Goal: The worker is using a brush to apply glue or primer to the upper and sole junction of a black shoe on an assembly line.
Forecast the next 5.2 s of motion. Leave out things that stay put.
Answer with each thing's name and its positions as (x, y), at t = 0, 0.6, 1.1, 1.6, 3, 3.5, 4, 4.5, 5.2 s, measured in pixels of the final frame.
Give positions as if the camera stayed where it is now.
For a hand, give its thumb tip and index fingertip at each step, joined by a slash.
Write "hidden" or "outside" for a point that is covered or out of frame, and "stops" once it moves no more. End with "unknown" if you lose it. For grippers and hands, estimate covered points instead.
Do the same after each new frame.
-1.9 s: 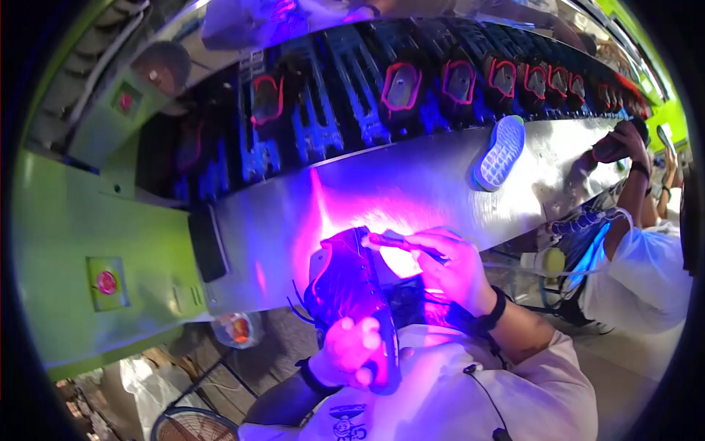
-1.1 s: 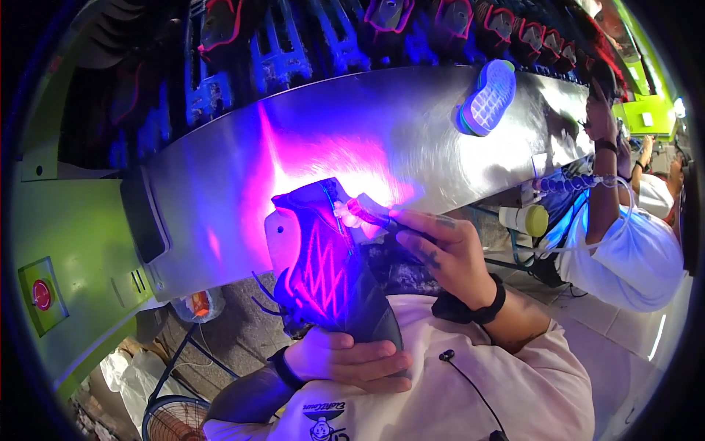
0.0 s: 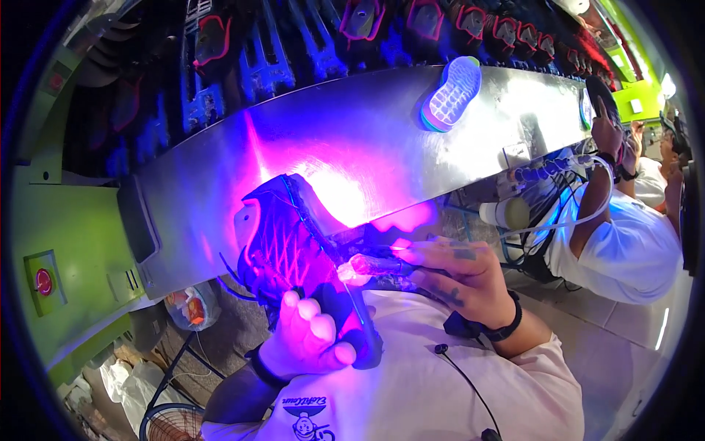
glue brush: (383, 267) (442, 239) (404, 168) (339, 176) (362, 236) (381, 253) (399, 234) (414, 228) (419, 232)
black shoe with red trim: (303, 259) (344, 224) (306, 161) (308, 249) (300, 253) (279, 240) (281, 240) (298, 261) (315, 286)
left hand: (350, 346)/(340, 319) (381, 234)/(318, 154) (348, 205)/(255, 53) (335, 323)/(258, 201) (308, 299)/(245, 197) (245, 238)/(227, 186) (215, 213)/(249, 196) (227, 254)/(289, 226) (296, 294)/(362, 276)
right hand: (416, 281)/(403, 252) (477, 260)/(476, 225) (426, 193)/(427, 154) (396, 210)/(380, 162) (400, 258)/(392, 223) (421, 269)/(408, 240) (452, 247)/(441, 218) (478, 223)/(473, 195) (457, 239)/(448, 208)

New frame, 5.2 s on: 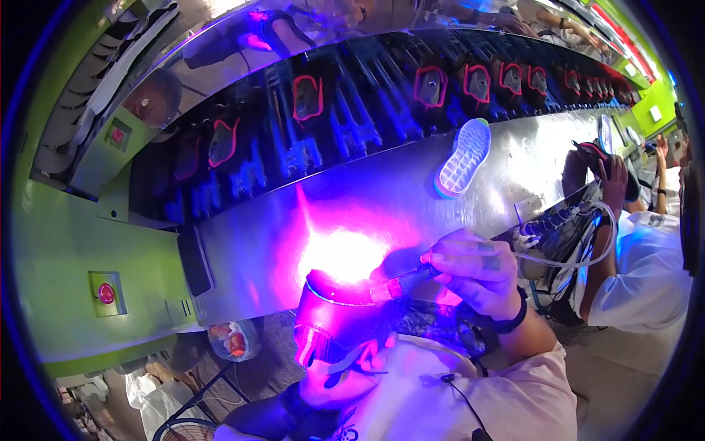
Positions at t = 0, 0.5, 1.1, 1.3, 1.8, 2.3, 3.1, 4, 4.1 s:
glue brush: (410, 280) (401, 245) (445, 197) (444, 192) (453, 195) (449, 200) (432, 208) (382, 256) (378, 250)
black shoe with red trim: (342, 320) (340, 285) (397, 77) (338, 114) stops
black shoe with red trim: (307, 97) (307, 97) (307, 97) (310, 89) (254, 132) (240, 207) (279, 187) (319, 302) (321, 303)
left hand: (323, 319)/(374, 313) (325, 256)/(394, 261) (393, 100)/(364, 75) (339, 84)/(313, 67) (280, 121)/(264, 111) (247, 214)/(234, 208) (317, 208)/(282, 163) (352, 369)/(333, 355) (353, 371)/(346, 358)
right hand: (442, 286)/(429, 263) (422, 251)/(409, 232) (451, 206)/(447, 192) (455, 205)/(450, 191) (460, 202)/(453, 190) (458, 205)/(452, 192) (435, 213)/(434, 196) (391, 268)/(384, 252) (391, 262)/(386, 245)

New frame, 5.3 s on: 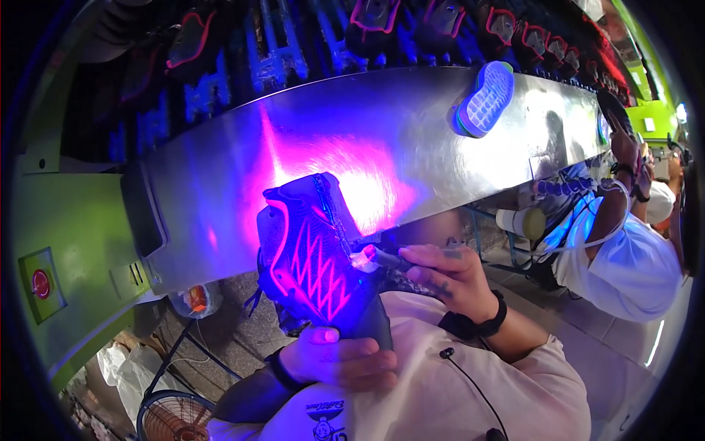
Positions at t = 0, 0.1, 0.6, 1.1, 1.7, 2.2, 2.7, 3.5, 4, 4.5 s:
glue brush: (388, 260) (375, 230) (398, 267) (447, 279) (487, 226) (389, 188) (407, 201) (417, 230) (419, 206) (414, 249)
black shoe with red trim: (319, 265) (315, 264) (321, 262) (343, 256) (384, 206) (289, 188) (345, 260) (336, 251) (345, 256) (331, 240)
left hand: (371, 339)/(397, 378) (373, 340)/(396, 380) (382, 337)/(389, 372) (414, 297)/(401, 312) (425, 237)/(386, 114) (305, 240)/(255, 135) (363, 346)/(294, 240) (356, 319)/(279, 197) (366, 320)/(293, 199) (338, 275)/(271, 178)
right hand: (410, 271)/(399, 247) (401, 254)/(389, 230) (429, 284)/(420, 254) (475, 301)/(472, 270) (513, 247)/(525, 216) (405, 215)/(405, 183) (453, 237)/(447, 194) (446, 262)/(447, 227) (446, 247)/(444, 212) (448, 270)/(444, 240)

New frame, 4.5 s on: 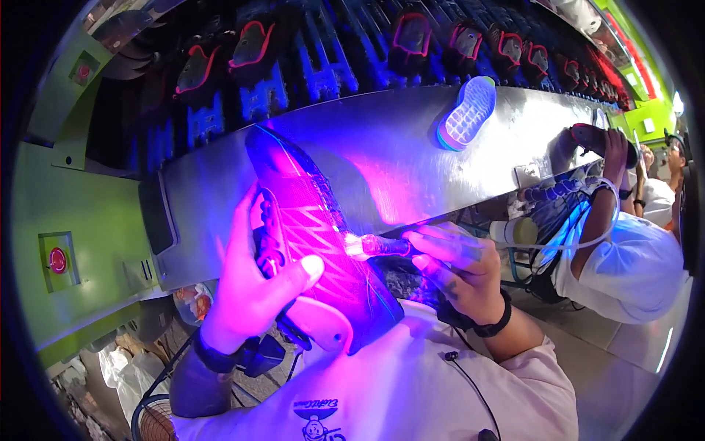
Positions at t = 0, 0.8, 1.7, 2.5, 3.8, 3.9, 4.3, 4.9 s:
glue brush: (383, 246) (412, 249) (462, 259) (459, 250) (446, 147) (446, 147) (444, 150) (441, 156)
black shoe with red trim: (317, 243) (308, 237) (347, 285) (332, 289) (364, 42) stops
black shoe with red trim: (251, 45) (251, 45) (251, 45) (251, 45) (251, 45) (251, 46) (249, 56) (246, 71)
left hand: (314, 263)/(266, 186) (267, 214)/(260, 186) (297, 267)/(334, 245) (348, 324)/(350, 278) (372, 30)/(353, 9) (349, 24)/(332, 4) (331, 26)/(319, 2) (295, 70)/(260, 27)
right hand: (416, 266)/(409, 237) (460, 269)/(445, 239) (500, 250)/(511, 230) (504, 242)/(513, 220) (453, 163)/(451, 149) (453, 163)/(450, 149) (454, 164)/(450, 151) (449, 168)/(446, 155)

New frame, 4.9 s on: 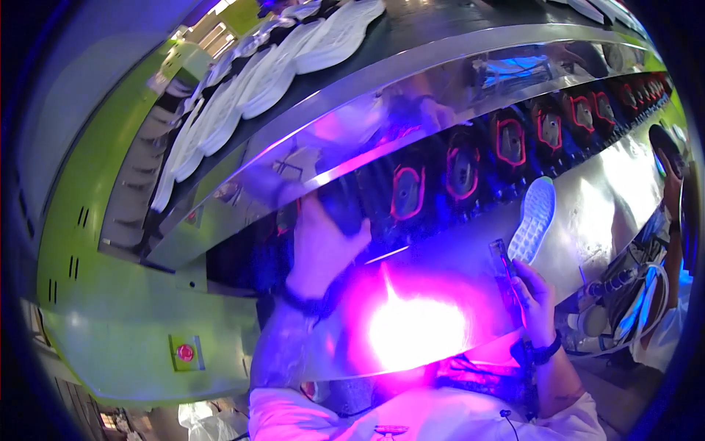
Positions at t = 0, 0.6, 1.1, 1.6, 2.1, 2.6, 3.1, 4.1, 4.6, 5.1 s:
glue brush: (507, 270) (426, 316) (430, 327) (432, 352) (431, 368) (448, 384) (467, 368) (406, 333) (427, 350) (446, 374)
black shoe with red trim: (336, 209) (394, 365) (402, 367) (398, 368) (395, 371) (400, 360) (417, 344) (411, 365) (408, 364) (408, 359)
left hand: (371, 226)/(334, 191) (420, 429)/(407, 435) (416, 438)/outside outside outside/(409, 434) (419, 403)/(398, 386) (416, 355)/(369, 330) (401, 417)/(366, 338) (400, 418)/(365, 341) (394, 397)/(360, 327)
right hand: (514, 281)/(513, 267) (433, 326)/(431, 309) (442, 338)/(439, 325) (449, 366)/(444, 349) (451, 378)/(444, 360) (471, 399)/(462, 378) (494, 379)/(484, 363) (438, 352)/(428, 328) (453, 369)/(445, 345) (465, 386)/(461, 367)

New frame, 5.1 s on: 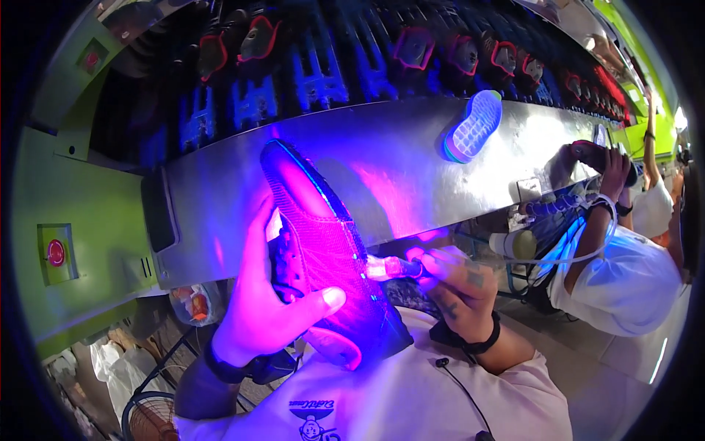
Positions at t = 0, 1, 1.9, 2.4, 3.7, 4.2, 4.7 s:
glue brush: (397, 268) (395, 264) (438, 242) (450, 256) (441, 162) stops
black shoe with red trim: (328, 256) (302, 248) (324, 257) (333, 291) (380, 58) stops
black shoe with red trim: (257, 41) (257, 41) (257, 41) (257, 41) (257, 41) (360, 35) (238, 54)
left hand: (336, 300)/(279, 195) (279, 238)/(256, 189) (258, 229)/(290, 210) (321, 318)/(352, 296) (413, 37)/(385, 22) (348, 55)/(333, 31) (239, 73)/(230, 85)
right hand: (421, 284)/(418, 257) (427, 283)/(418, 254) (490, 248)/(481, 221) (491, 243)/(500, 223) (448, 174)/(445, 158) stops

